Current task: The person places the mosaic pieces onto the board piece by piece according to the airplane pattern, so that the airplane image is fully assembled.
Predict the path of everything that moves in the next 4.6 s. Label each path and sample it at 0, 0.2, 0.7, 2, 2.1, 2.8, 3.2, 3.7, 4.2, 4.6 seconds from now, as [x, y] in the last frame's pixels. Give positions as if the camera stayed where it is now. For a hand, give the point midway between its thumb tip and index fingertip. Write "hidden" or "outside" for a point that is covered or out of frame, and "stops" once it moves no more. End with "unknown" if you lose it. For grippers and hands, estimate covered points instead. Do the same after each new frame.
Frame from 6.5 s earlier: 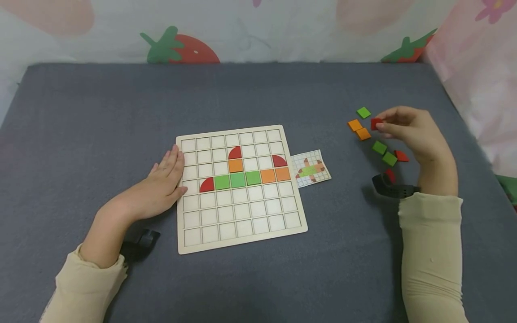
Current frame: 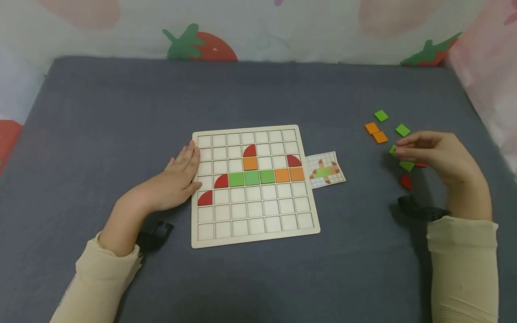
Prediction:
green square tile: [407, 165] [407, 165] [407, 165] [405, 165] [405, 165] [400, 166] [399, 163] [380, 156] [354, 157] hidden
right hand: [382, 150] [393, 153] [394, 159] [390, 164] [390, 164] [386, 165] [387, 162] [371, 157] [347, 158] unknown

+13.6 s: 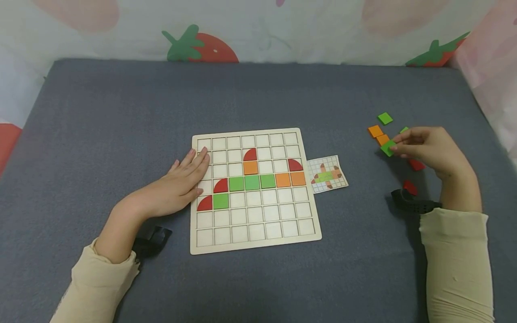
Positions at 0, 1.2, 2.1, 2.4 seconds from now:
green square tile: [389, 148] [365, 149] [338, 156] [326, 160]
right hand: [377, 147] [357, 148] [333, 155] [324, 160]

